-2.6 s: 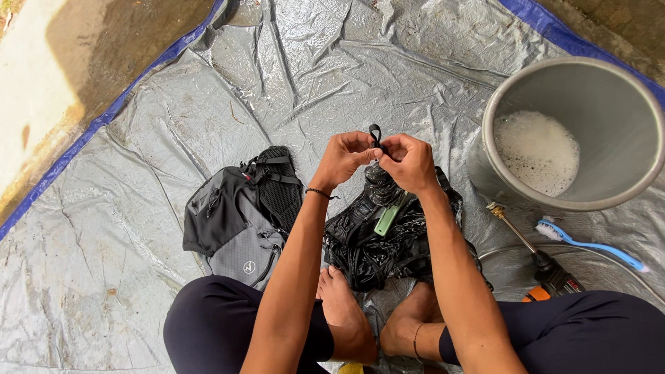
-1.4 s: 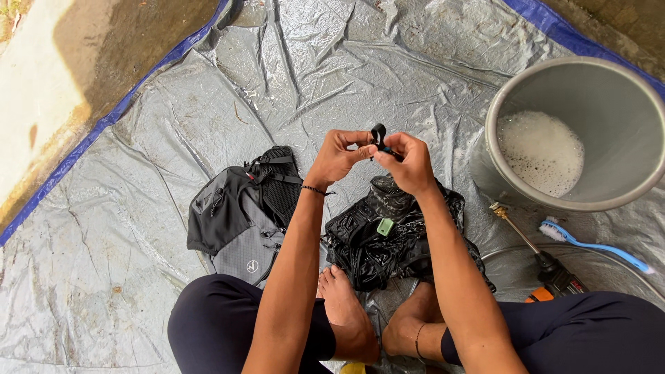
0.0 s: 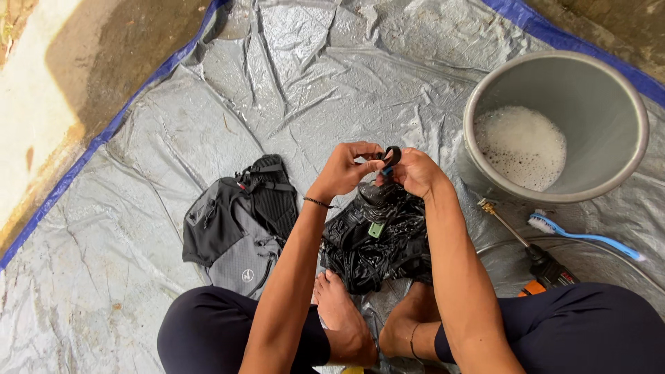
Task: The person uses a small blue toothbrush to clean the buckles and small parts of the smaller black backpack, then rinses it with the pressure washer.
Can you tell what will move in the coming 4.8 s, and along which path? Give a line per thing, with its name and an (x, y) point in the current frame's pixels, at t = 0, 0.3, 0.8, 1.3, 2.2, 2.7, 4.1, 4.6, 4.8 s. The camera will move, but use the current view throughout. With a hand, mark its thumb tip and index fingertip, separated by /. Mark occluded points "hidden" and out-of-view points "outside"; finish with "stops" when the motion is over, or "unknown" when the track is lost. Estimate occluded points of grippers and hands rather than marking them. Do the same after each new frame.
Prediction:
left hand: (387, 168)/(389, 158) (387, 165)/(384, 149) (386, 164)/(383, 146) (381, 165)/(377, 146) (376, 168)/(372, 147) (377, 170)/(373, 150) (381, 171)/(376, 152) (372, 156)/(362, 163) (360, 143)/(360, 146)
right hand: (381, 161)/(382, 166) (405, 126)/(391, 143) (378, 153)/(378, 154) (372, 151)/(371, 155) (373, 153)/(371, 154) (365, 154)/(364, 156) (366, 158)/(369, 157) (355, 167)/(358, 155) (356, 164)/(361, 152)

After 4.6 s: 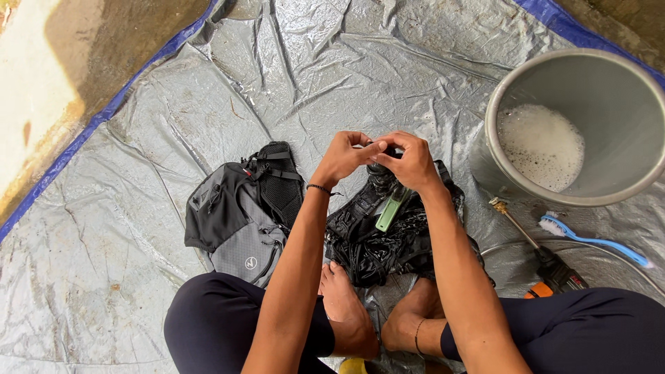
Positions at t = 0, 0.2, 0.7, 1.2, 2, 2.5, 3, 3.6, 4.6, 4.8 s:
left hand: (388, 147)/(376, 153) (377, 133)/(376, 136) (381, 134)/(378, 146) (379, 134)/(378, 139) (386, 151)/(378, 132) (386, 152)/(377, 131) (383, 145)/(373, 132) (392, 163)/(388, 146) (357, 137)/(317, 114) (380, 207)/(352, 196)
right hand: (369, 158)/(373, 145) (371, 154)/(376, 143) (369, 155)/(376, 142) (381, 161)/(381, 142) (377, 162)/(382, 146) (375, 158)/(378, 145) (380, 147)/(379, 143) (391, 148)/(407, 135) (403, 183)/(404, 195) (382, 207)/(402, 216)

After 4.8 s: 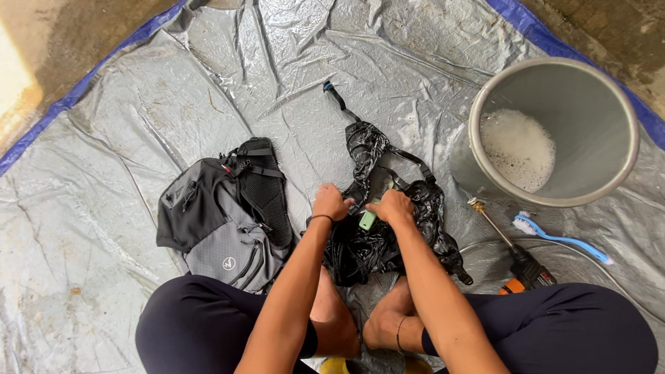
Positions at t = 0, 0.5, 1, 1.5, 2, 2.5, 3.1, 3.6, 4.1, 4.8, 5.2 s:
small wet black backpack: (384, 226) (379, 216) (379, 216) (382, 218) (373, 221) (373, 216) stops
green scrub brush: (371, 213) (407, 164) (496, 152) (505, 120) (335, 169) (317, 190) (324, 145) (339, 171) (376, 116) (381, 106) (365, 138)
left hand: (363, 202)/(335, 191) (321, 213)/(320, 219) (325, 211)/(331, 184) (359, 171)/(351, 192) (348, 207)/(339, 184) (357, 223)/(343, 201) stops
right hand: (364, 202)/(384, 211) (415, 171)/(416, 179) (495, 162)/(509, 133) (538, 135)/(518, 132) (352, 177)/(371, 185) (338, 201)/(346, 181) (340, 164)/(356, 146) (358, 186)/(368, 172) (382, 124)/(400, 135) (388, 119)/(399, 137) (370, 160)/(390, 164)

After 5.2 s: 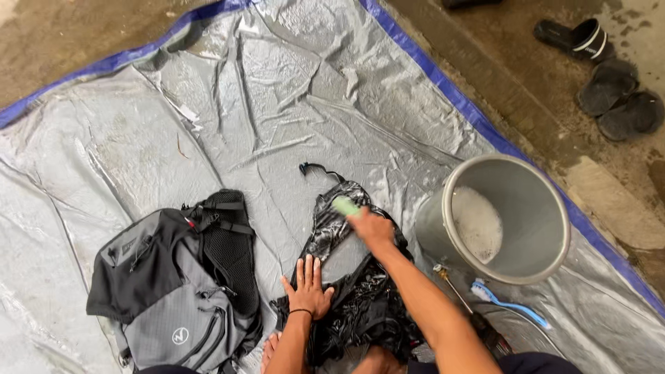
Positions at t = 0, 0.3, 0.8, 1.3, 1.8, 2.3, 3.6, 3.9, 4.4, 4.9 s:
green scrub brush: (348, 209) (350, 223) (368, 208) (325, 250) (330, 252) (321, 266) (339, 219) (323, 262) (332, 245) (492, 199)
left hand: (334, 289)/(317, 263) (335, 289)/(319, 262) (337, 289)/(320, 262) (336, 289)/(320, 262) (334, 293)/(319, 264) (353, 312)/(319, 292) (359, 316)/(331, 290) (358, 315)/(332, 290) (360, 319)/(334, 291) (362, 304)/(326, 264)
right hand: (345, 226)/(363, 229) (346, 235)/(365, 229) (358, 220)/(378, 227) (320, 266)/(341, 256) (331, 265)/(346, 252) (336, 271)/(344, 267) (338, 227)/(357, 242) (336, 277)/(354, 273) (329, 257)/(353, 256) (484, 200)/(492, 222)

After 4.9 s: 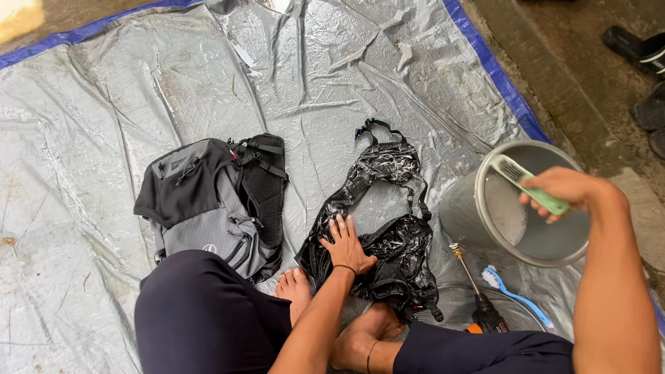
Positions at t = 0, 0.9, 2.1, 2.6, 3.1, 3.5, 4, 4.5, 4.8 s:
small wet black backpack: (378, 239) (378, 240) (377, 240) (374, 243) (378, 242) (381, 224) (372, 213) (367, 214) (365, 217)
green scrub brush: (528, 185) (520, 181) (319, 242) (363, 229) (398, 204) (397, 114) (541, 203) (496, 224) (462, 190)
left hand: (376, 264)/(349, 220) (368, 248)/(344, 221) (359, 282)/(333, 251) (365, 280)/(350, 246) (361, 232)/(361, 233) (351, 203)/(349, 212) (320, 220)/(313, 190) (350, 246)/(331, 227) (345, 258)/(346, 237)
right hand: (520, 185)/(522, 207) (527, 201)/(515, 198) (321, 253)/(339, 245) (365, 235)/(386, 238) (410, 218)/(414, 219) (412, 135)/(419, 131) (525, 210)/(531, 225) (490, 225)/(491, 212) (476, 204)/(454, 206)

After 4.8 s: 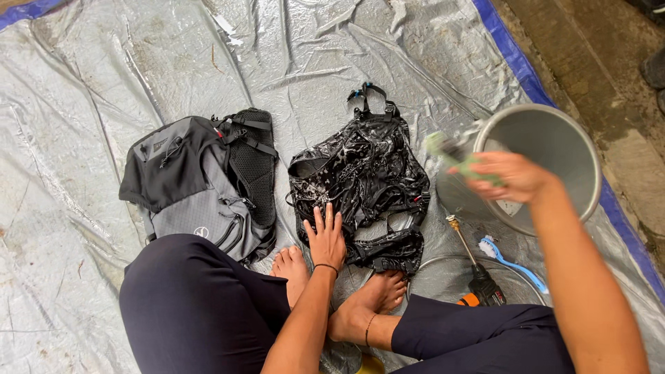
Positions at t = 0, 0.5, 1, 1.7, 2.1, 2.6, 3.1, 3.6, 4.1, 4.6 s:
green scrub brush: (459, 161) (369, 175) (375, 150) (392, 153) (399, 161) (377, 144) (336, 196) (371, 208) (398, 165) (342, 190)
left hand: (341, 235)/(341, 213) (355, 246)/(336, 221) (353, 251)/(334, 224) (352, 251)/(335, 221) (352, 252)/(335, 221) (353, 253)/(334, 222) (350, 257)/(333, 225) (353, 254)/(332, 220) stops
right hand: (474, 175)/(451, 178) (366, 189)/(388, 174) (372, 160)/(385, 169) (390, 166)/(410, 165) (398, 175)/(417, 174) (372, 159)/(389, 164) (341, 206)/(353, 198) (374, 226)/(394, 211) (393, 172)/(414, 180) (342, 208)/(364, 197)

